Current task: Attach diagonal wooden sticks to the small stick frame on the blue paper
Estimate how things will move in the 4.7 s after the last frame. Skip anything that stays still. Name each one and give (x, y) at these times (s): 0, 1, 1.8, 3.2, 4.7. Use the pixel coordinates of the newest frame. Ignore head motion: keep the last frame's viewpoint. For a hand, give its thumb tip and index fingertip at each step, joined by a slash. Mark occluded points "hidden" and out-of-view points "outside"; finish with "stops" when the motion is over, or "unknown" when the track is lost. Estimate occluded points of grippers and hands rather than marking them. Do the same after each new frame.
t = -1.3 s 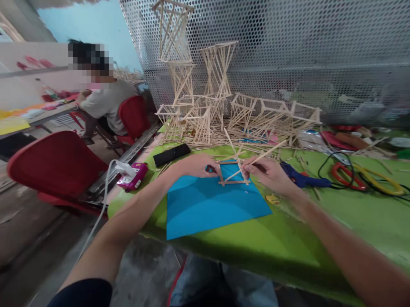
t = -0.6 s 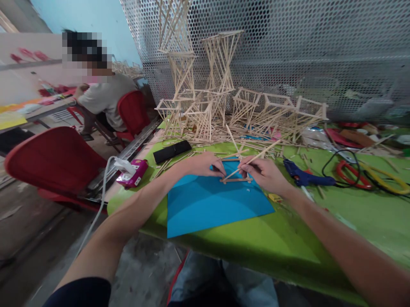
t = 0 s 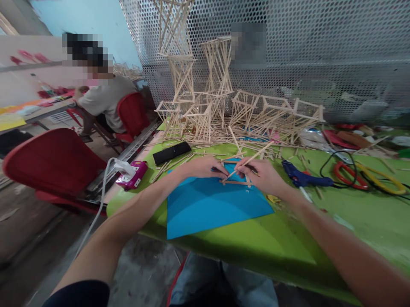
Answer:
right hand: (238, 166)/(237, 171) (259, 152)/(263, 146) (258, 159)/(260, 141) (257, 159)/(257, 136) (263, 159)/(263, 139)

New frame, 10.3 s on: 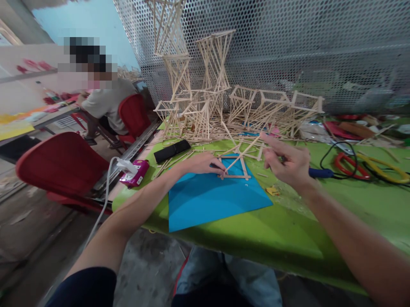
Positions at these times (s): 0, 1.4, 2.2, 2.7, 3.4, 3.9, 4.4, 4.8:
right hand: (265, 151)/(260, 135) (263, 151)/(257, 133) (262, 152)/(257, 134) (264, 151)/(257, 134) (260, 155)/(257, 133) (249, 165)/(239, 145) (242, 167)/(232, 152) (240, 169)/(227, 153)

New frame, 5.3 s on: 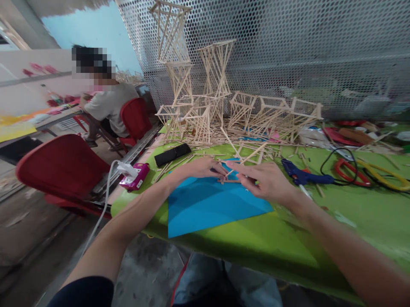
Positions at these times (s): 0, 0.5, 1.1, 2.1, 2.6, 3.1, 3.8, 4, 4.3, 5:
right hand: (240, 176)/(226, 164) (264, 158)/(259, 141) (258, 155)/(254, 147) (258, 160)/(260, 139) (264, 158)/(259, 141) (265, 158)/(263, 138) (266, 157)/(260, 141) stops

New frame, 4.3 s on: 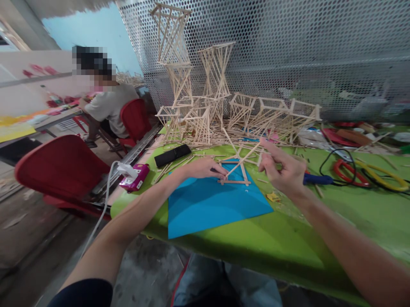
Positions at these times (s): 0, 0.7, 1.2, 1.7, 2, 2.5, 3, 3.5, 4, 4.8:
long thin wooden stick: (243, 160) (243, 160) (243, 160) (243, 160) (244, 160) (245, 160) (255, 170) (254, 169) (249, 163) (247, 163)
left hand: (225, 179)/(225, 184) (226, 179)/(225, 185) (226, 179)/(224, 185) (226, 180)/(225, 184) (226, 180)/(228, 183) (225, 180)/(227, 183) (225, 179)/(227, 181) (225, 180)/(226, 183) (225, 180)/(226, 184) (213, 166)/(210, 168)
right hand: (265, 157)/(259, 141) (264, 157)/(259, 141) (267, 157)/(259, 142) (267, 156)/(259, 143) (266, 155)/(263, 137) (266, 155)/(267, 133) (263, 155)/(265, 133) (262, 153)/(265, 131) (254, 158)/(249, 159) (253, 158)/(249, 160)

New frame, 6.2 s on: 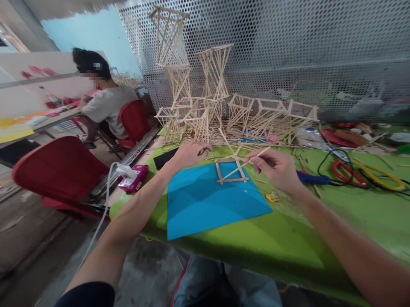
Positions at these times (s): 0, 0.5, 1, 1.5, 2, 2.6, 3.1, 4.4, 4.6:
left hand: (206, 151)/(211, 152) (211, 165)/(210, 169) (222, 176)/(225, 177) (225, 178)/(228, 178) stops
right hand: (251, 159)/(247, 161) (251, 159)/(247, 162) (251, 158)/(246, 157) (251, 158)/(253, 150) (255, 155)/(261, 146) (262, 156)/(257, 140) stops

